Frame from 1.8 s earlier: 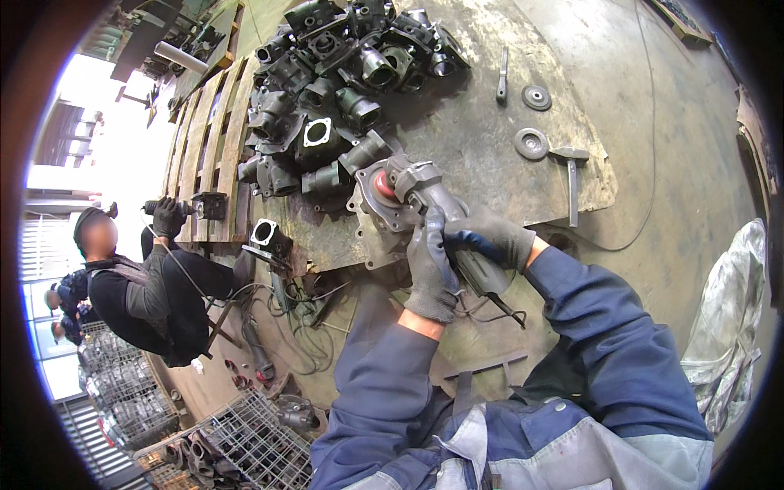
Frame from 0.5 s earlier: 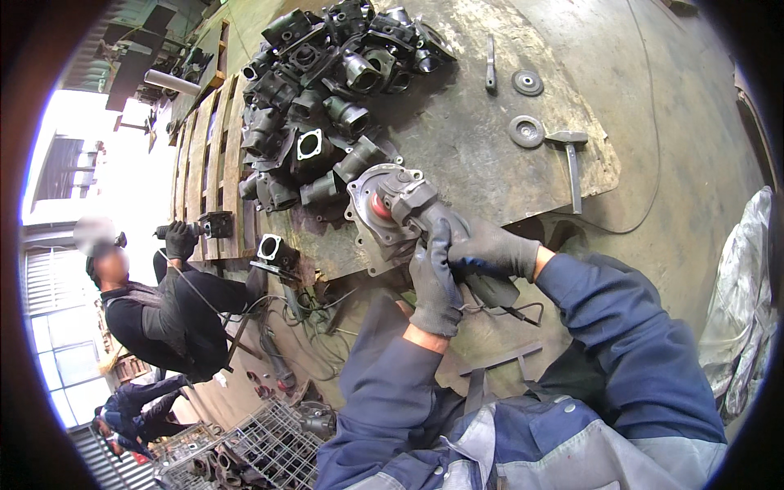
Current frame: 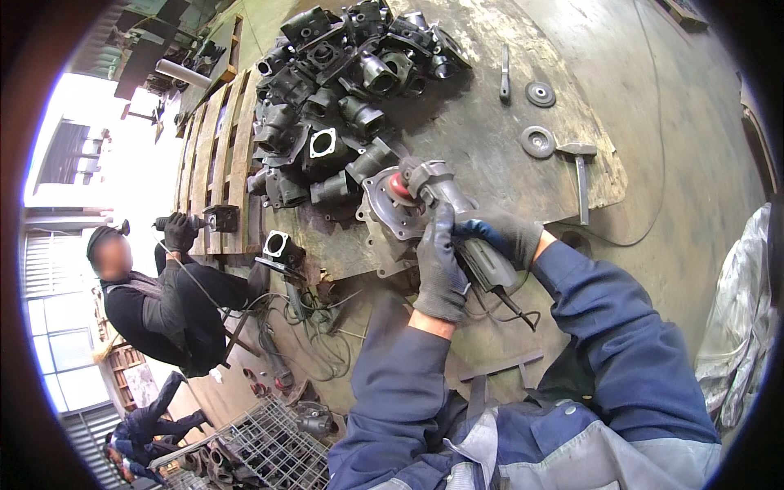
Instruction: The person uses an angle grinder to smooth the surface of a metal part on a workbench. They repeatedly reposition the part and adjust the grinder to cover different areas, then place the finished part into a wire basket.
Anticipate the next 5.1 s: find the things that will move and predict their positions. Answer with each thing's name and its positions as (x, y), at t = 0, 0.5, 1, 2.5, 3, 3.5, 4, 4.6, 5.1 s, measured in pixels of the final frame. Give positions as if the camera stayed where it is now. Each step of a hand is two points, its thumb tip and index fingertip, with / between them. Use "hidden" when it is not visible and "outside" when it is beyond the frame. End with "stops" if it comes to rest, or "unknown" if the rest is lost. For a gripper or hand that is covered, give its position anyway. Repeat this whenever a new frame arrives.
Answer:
angle grinder with red wheel: (453, 208) (481, 221) (462, 201) (457, 188) (472, 201) (477, 224) (474, 237) (484, 249) (468, 257)
left hand: (443, 207)/(465, 204) (472, 219)/(484, 216) (449, 199)/(464, 197) (464, 209)/(470, 199) (465, 217)/(476, 208) (470, 226)/(481, 223) (470, 231)/(477, 231) (488, 242)/(491, 244) (474, 255)/(472, 250)
right hand: (450, 227)/(442, 217) (477, 236)/(468, 226) (457, 206)/(452, 212) (446, 200)/(451, 179) (466, 211)/(465, 201) (476, 239)/(469, 228) (472, 258)/(464, 230) (487, 275)/(477, 249) (475, 289)/(458, 255)

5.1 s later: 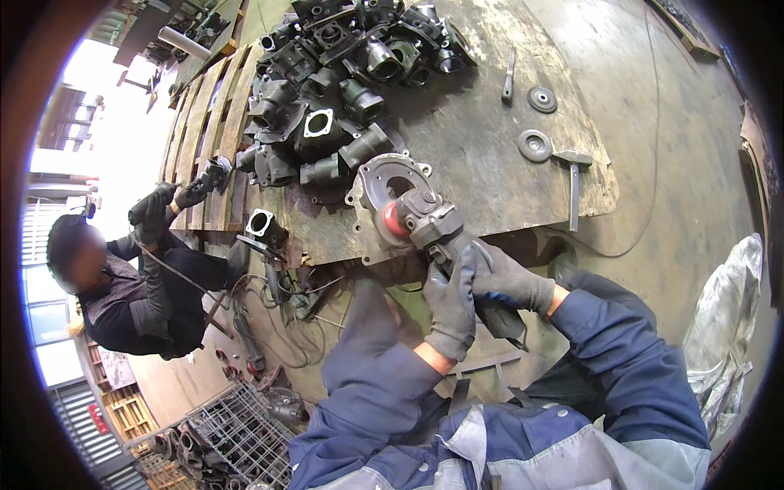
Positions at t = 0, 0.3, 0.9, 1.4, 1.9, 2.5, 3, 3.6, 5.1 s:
angle grinder with red wheel: (459, 251) (442, 228) (430, 200) (430, 192) (446, 203) (452, 187) (466, 206) (470, 242) (457, 234)
left hand: (466, 249)/(463, 245) (449, 228)/(452, 228) (430, 195)/(446, 199) (426, 187)/(444, 188) (448, 201)/(454, 199) (442, 180)/(452, 177) (470, 204)/(472, 202) (473, 238)/(476, 239) (451, 231)/(461, 233)
right hand: (464, 283)/(449, 248) (453, 260)/(434, 234) (437, 227)/(424, 207) (440, 216)/(426, 201) (453, 224)/(437, 204) (450, 197)/(439, 201) (474, 226)/(462, 223) (475, 267)/(464, 240) (457, 262)/(449, 229)

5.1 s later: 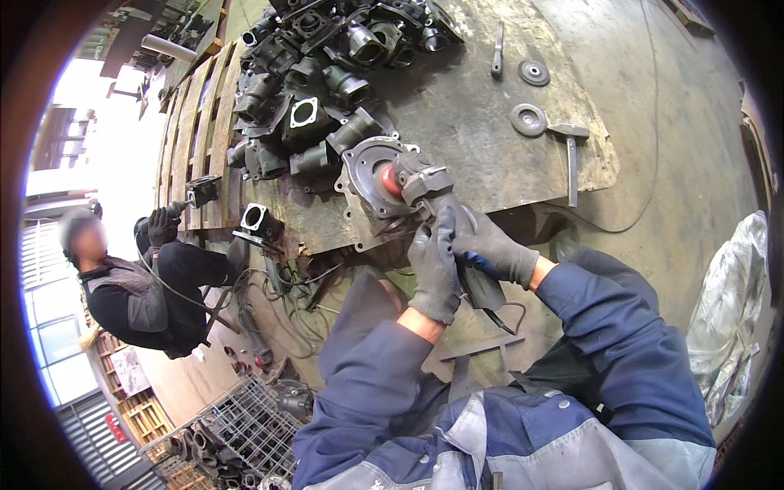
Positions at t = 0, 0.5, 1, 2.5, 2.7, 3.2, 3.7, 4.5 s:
angle grinder with red wheel: (448, 214) (437, 197) (436, 182) (457, 184) (462, 191) (457, 208) (450, 223) (438, 176)
left hand: (441, 212)/(453, 214) (424, 197)/(444, 197) (421, 177)/(442, 173) (464, 190)/(462, 184) (470, 195)/(466, 188) (463, 205)/(460, 203) (458, 215)/(456, 216) (427, 177)/(449, 173)
right hand: (449, 244)/(441, 210) (438, 227)/(426, 199) (431, 208)/(423, 189) (470, 198)/(454, 199) (470, 206)/(457, 198) (464, 233)/(453, 215) (456, 257)/(447, 221) (443, 201)/(437, 202)

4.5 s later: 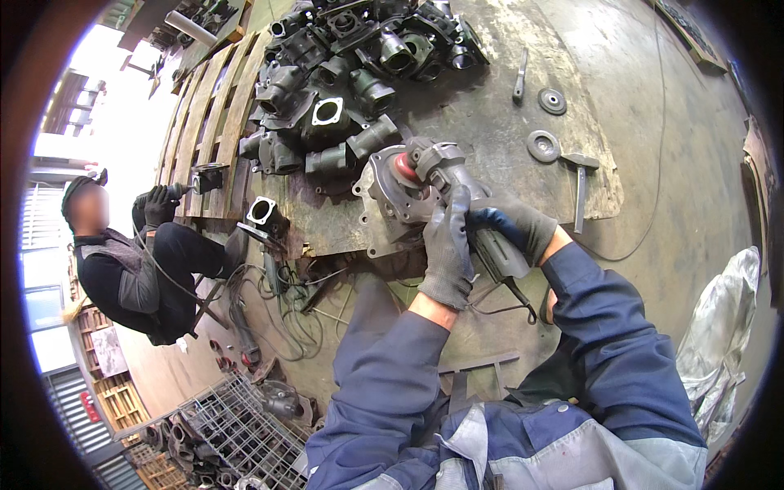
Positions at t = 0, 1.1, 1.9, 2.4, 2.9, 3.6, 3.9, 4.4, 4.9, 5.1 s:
angle grinder with red wheel: (464, 191) (475, 227) (461, 198) (462, 225) (462, 228) (503, 200) (560, 162) (594, 159) (620, 163) (618, 160)
round metal flange part: (403, 185) (403, 185) (403, 185) (403, 185) (403, 185) (403, 185) (403, 185) (406, 189) (397, 217) (397, 206)
left hand: (456, 191)/(474, 189) (481, 223)/(479, 222) (456, 198)/(468, 200) (450, 215)/(469, 213) (459, 224)/(470, 220) (476, 215)/(477, 206) (387, 200)/(373, 204) (387, 198)/(376, 202) (382, 194)/(374, 196) (376, 170)/(364, 170)
right hand: (466, 215)/(458, 216) (479, 253)/(467, 228) (464, 233)/(457, 227) (457, 245)/(443, 209) (463, 249)/(452, 232) (494, 219)/(489, 192) (554, 181)/(535, 169) (588, 179)/(561, 176) (615, 182)/(594, 171) (612, 181)/(588, 171)

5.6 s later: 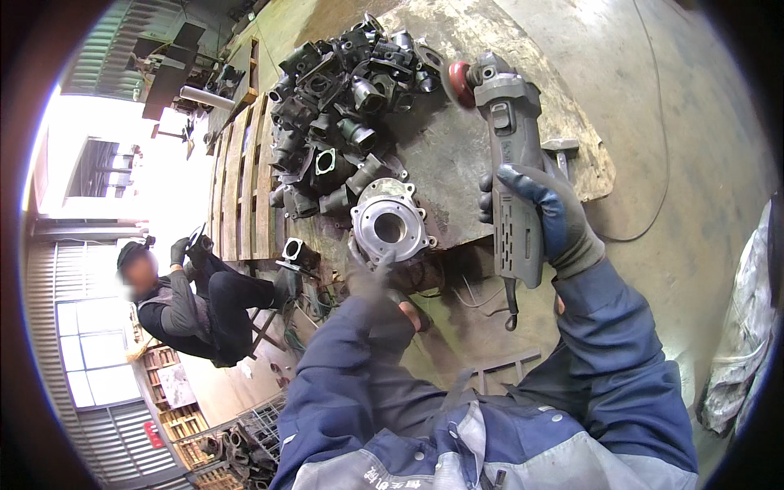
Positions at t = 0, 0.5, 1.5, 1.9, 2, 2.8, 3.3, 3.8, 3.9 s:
angle grinder with red wheel: (514, 149) (522, 145) (483, 215) (465, 260) (463, 259) (455, 264) (446, 272) stops
left hand: (390, 251)/(350, 236) (354, 222)/(359, 212) (452, 254)/(467, 248) (466, 256)/(476, 259) (462, 254)/(471, 257) (457, 257)/(462, 259) (459, 273)/(451, 266) stops
right hand: (508, 169)/(488, 169) (517, 166)/(495, 176) (470, 236)/(477, 213) (463, 285)/(462, 259) (461, 281)/(460, 256) (457, 287)/(453, 264) (437, 302)/(443, 267) stops

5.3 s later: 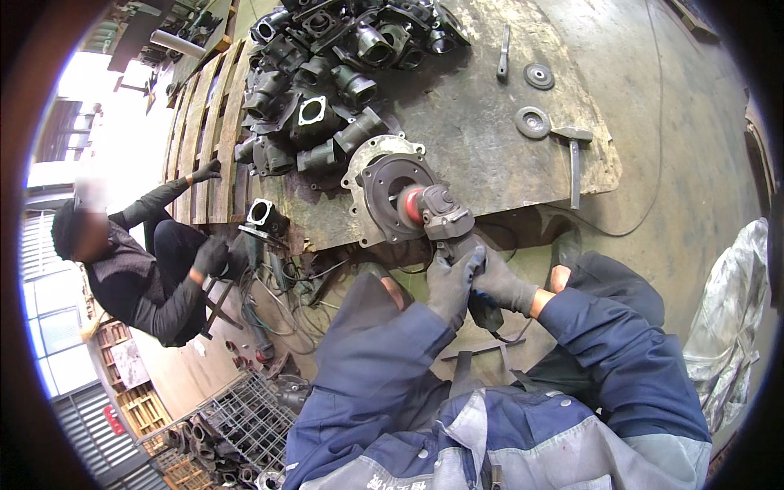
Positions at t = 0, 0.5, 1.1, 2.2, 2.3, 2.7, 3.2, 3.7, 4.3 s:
angle grinder with red wheel: (461, 247) (451, 229) (434, 223) (448, 267) (455, 269) (475, 248) (451, 226) (448, 246) (457, 245)
left hand: (479, 247)/(467, 238) (466, 225)/(458, 219) (450, 217)/(441, 213) (471, 269)/(456, 258) (476, 270)/(460, 260) (492, 245)/(480, 243) (464, 220)/(453, 216) (464, 240)/(450, 234) (472, 242)/(461, 236)
right hand: (463, 272)/(457, 252) (449, 251)/(447, 232) (442, 253)/(433, 226) (453, 292)/(452, 259) (456, 290)/(453, 260) (470, 267)/(470, 253) (448, 239)/(445, 227) (450, 269)/(448, 244) (454, 262)/(452, 247)

